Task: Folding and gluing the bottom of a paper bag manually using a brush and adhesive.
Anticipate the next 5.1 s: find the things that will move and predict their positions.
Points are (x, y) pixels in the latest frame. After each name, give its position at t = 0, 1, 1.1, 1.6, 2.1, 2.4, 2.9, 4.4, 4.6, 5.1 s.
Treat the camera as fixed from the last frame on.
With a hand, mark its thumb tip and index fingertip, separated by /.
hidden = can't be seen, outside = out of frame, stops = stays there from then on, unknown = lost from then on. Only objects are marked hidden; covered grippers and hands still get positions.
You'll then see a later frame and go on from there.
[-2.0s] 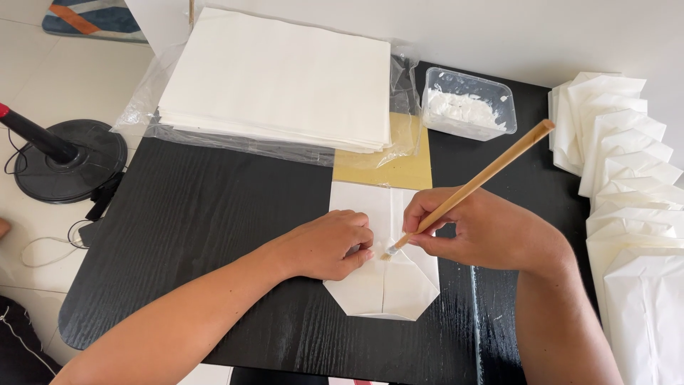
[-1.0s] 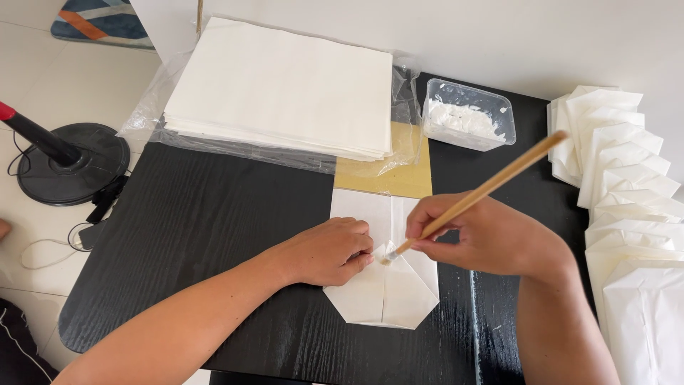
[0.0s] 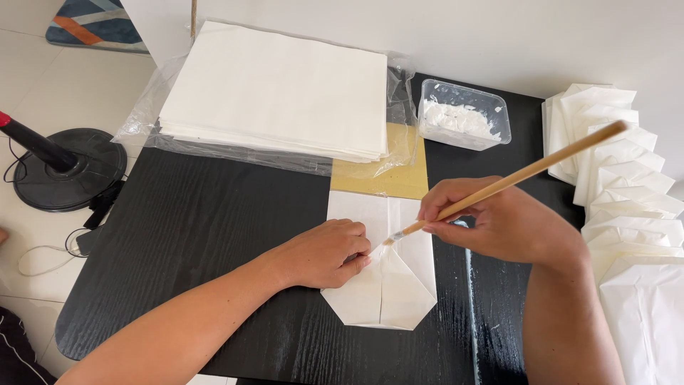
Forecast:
wooden glue brush: (504, 183) (466, 184) (476, 183) (463, 182) (523, 165) (453, 185) (456, 189) (489, 184) (469, 192) (498, 189)
left hand: (367, 262)/(349, 269) (371, 255)/(359, 263) (371, 256)/(358, 264) (370, 256)/(361, 262) (365, 254)/(359, 262) (366, 255)/(359, 263) (368, 257)/(359, 263) (365, 256)/(355, 263) (360, 261)/(350, 264) (357, 264)/(348, 266)
right hand: (427, 229)/(423, 227) (407, 237)/(414, 243) (406, 232)/(413, 237) (409, 239)/(425, 244) (431, 233)/(438, 233) (403, 235)/(409, 235) (406, 245)/(423, 250) (402, 227)/(408, 231) (410, 250)/(422, 251) (409, 240)/(419, 239)

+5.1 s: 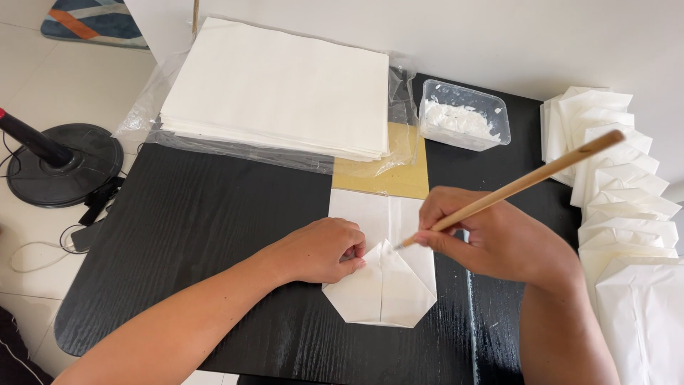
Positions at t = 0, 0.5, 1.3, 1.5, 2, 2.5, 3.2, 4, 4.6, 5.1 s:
wooden glue brush: (507, 191) (489, 203) (455, 215) (482, 202) (459, 184) (467, 193) (445, 204) (536, 248) (528, 324) (504, 323)
left hand: (362, 264)/(353, 266) (357, 264)/(351, 265) (358, 280)/(353, 267) (358, 281)/(353, 265) (350, 291)/(351, 264) (349, 293)/(351, 265) (350, 293)/(351, 266) (352, 296)/(354, 254) (365, 295)/(377, 216) (362, 303)/(373, 214)
right hand: (418, 240)/(427, 240) (408, 245)/(421, 248) (390, 249)/(401, 250) (404, 245)/(411, 244) (389, 250)/(394, 238) (382, 245)/(389, 242) (377, 257)/(386, 253) (427, 256)/(429, 256) (433, 284)/(433, 280) (419, 285)/(425, 277)

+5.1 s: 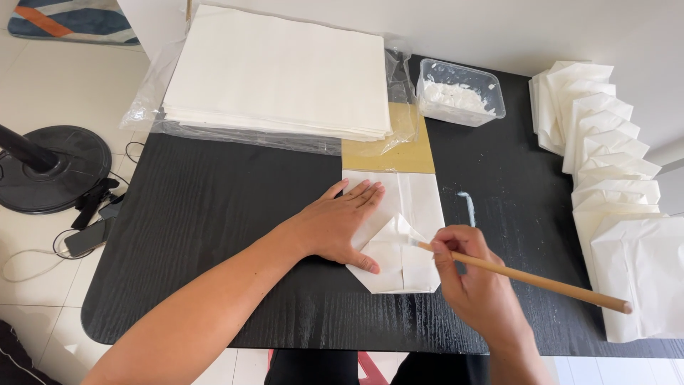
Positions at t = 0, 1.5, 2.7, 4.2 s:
wooden glue brush: (517, 275) (516, 278) (530, 286) (536, 275)
right hand: (436, 249)/(440, 242) (429, 259)/(438, 254) (442, 259)/(453, 257) (450, 251)/(466, 246)

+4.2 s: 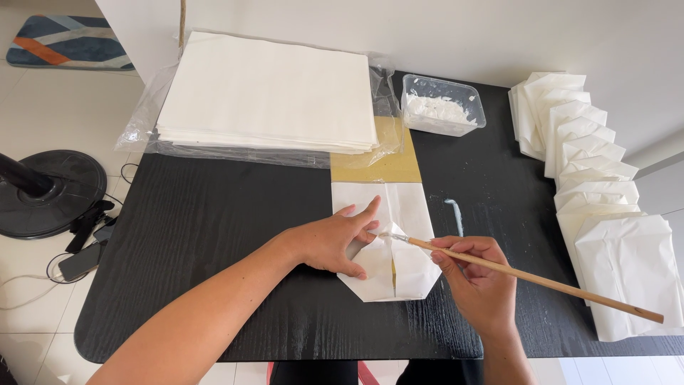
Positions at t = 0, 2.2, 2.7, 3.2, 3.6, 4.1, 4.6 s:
wooden glue brush: (519, 275) (497, 216) (507, 222) (518, 227) (516, 256) (522, 268) (511, 245)
left hand: (368, 280)/(377, 196) (371, 272)/(380, 205) (369, 273)/(377, 206) (373, 271)/(376, 201) (376, 269)/(380, 202) (377, 269)/(386, 205) (372, 267)/(383, 206)
right hand: (437, 256)/(452, 250) (532, 228)/(526, 215) unknown

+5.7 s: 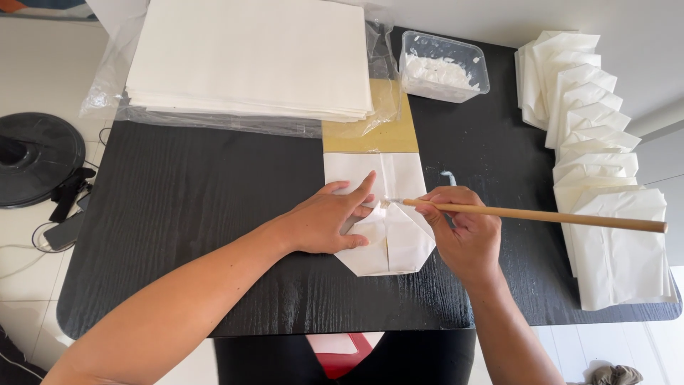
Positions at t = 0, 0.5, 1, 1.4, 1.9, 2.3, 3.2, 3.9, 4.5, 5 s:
wooden glue brush: (526, 215) (552, 239) (476, 309) (423, 294) (418, 294) (453, 290) (428, 292) (466, 285) (464, 285) (484, 286)
right hand: (421, 204)/(437, 203) (460, 221)/(476, 224) (414, 248)/(429, 252) (377, 252)/(393, 257) (368, 263)/(385, 261) (408, 249)/(421, 252) (382, 256)/(397, 258) (409, 243)/(423, 247) (402, 244)/(419, 246) (405, 237)/(419, 235)

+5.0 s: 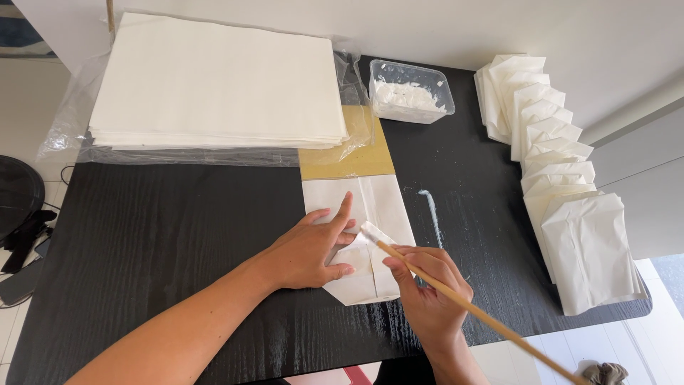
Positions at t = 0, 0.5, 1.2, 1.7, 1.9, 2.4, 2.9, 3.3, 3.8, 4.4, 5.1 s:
wooden glue brush: (473, 309) (564, 159) (444, 122) (443, 124) (443, 124) (443, 124) (443, 124) (443, 124) (443, 124) (443, 124) (455, 96)
left hand: (356, 275)/(352, 195) (353, 272)/(352, 200) (351, 272)/(350, 201) (351, 274)/(351, 204) (352, 276)/(351, 204) (351, 276)/(358, 222) (356, 286)/(386, 252) (379, 318)/(386, 235) (378, 276)/(375, 205) (368, 273)/(361, 216) (370, 276)/(369, 274)
right hand: (390, 263)/(405, 260) (495, 129)/(498, 129) (417, 108)/(424, 102) (414, 230)/(416, 203) (394, 264)/(386, 233) (392, 264)/(381, 256) (413, 277)/(376, 271) (390, 302)/(374, 269) (384, 276)/(380, 255) (479, 147)/(484, 103) (451, 100)/(444, 89)

